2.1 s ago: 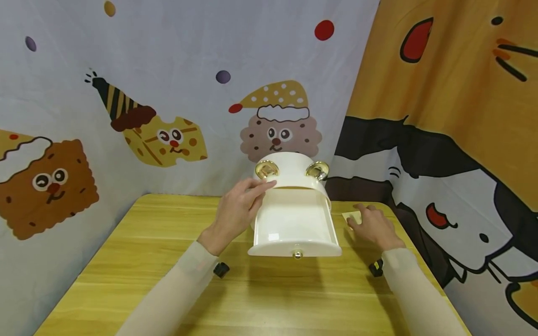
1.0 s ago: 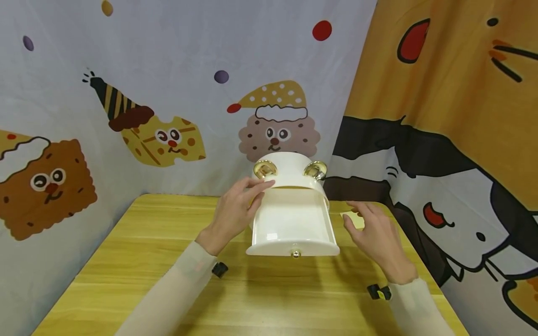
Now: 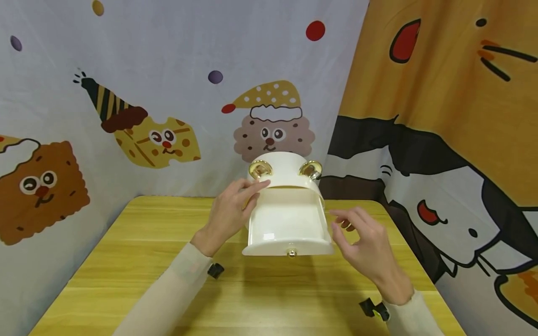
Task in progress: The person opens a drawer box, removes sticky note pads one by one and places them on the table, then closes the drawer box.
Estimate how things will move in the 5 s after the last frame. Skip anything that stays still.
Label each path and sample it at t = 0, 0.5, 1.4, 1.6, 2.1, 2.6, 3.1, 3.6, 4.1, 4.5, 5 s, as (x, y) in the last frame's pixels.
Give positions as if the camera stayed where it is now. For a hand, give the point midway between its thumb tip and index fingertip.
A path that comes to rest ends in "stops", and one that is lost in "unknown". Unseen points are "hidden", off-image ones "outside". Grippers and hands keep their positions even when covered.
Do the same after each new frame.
white arched drawer with gold knob: (288, 228) (288, 228) (288, 228) (288, 228) (288, 228) (286, 224) (286, 215) (287, 206) (285, 200) stops
right hand: (335, 222) (321, 234) (296, 261) (292, 260) (288, 259) (288, 251) (291, 235) (287, 223) (286, 214) (285, 210) (285, 209)

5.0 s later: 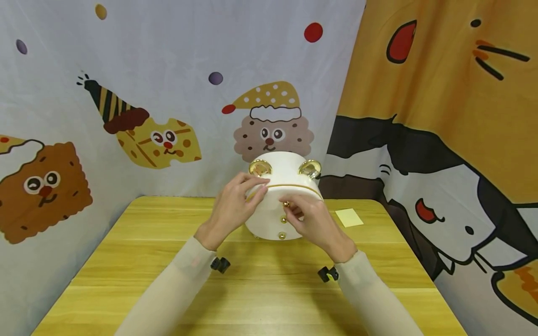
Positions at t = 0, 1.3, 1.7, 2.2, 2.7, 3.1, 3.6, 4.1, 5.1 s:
right hand: (284, 207) (282, 207) (283, 217) (284, 223) (279, 225) stops

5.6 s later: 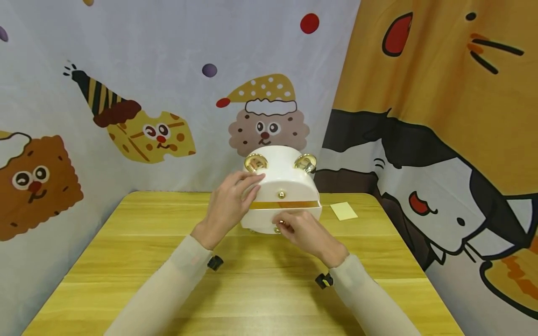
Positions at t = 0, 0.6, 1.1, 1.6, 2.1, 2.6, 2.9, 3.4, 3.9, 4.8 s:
white rectangular drawer with gold knob: (279, 216) (279, 216) (281, 218) (282, 220) (282, 224) (282, 227) (283, 229) (283, 231) (283, 233) (284, 236)
right hand: (277, 226) (278, 229) (279, 233) (280, 239) (281, 245) (283, 250) (284, 253) (283, 259) (284, 263) (285, 268)

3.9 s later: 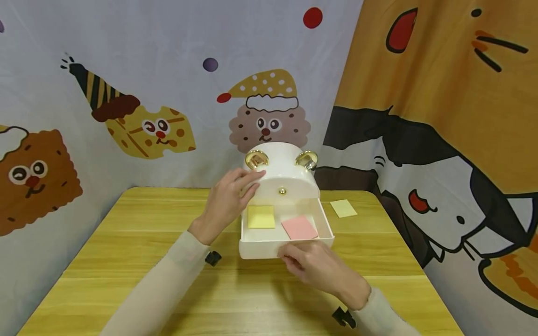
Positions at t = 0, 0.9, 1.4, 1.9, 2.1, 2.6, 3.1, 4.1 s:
right hand: (285, 261) (285, 266) (287, 269) (286, 271) (285, 272) (285, 273) (286, 271) (282, 259)

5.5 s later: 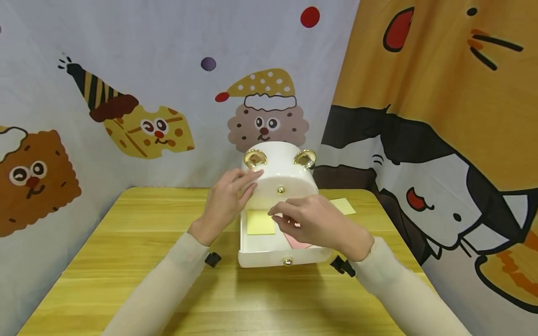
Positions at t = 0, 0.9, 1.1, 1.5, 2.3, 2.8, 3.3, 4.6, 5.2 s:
right hand: (276, 221) (266, 212) (263, 215) (259, 223) (258, 231) (258, 236) (261, 237) (265, 234) (266, 231)

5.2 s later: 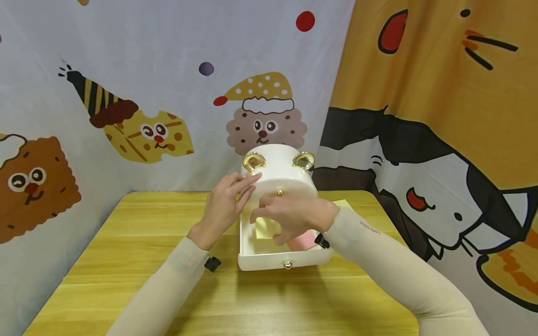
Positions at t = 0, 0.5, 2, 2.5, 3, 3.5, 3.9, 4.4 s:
yellow sticky note pad: (268, 228) (272, 225) (297, 211) (307, 208) (317, 207) (324, 206) (329, 205) (336, 205)
right hand: (265, 233) (268, 230) (293, 215) (303, 212) (312, 211) (319, 210) (325, 209) (332, 209)

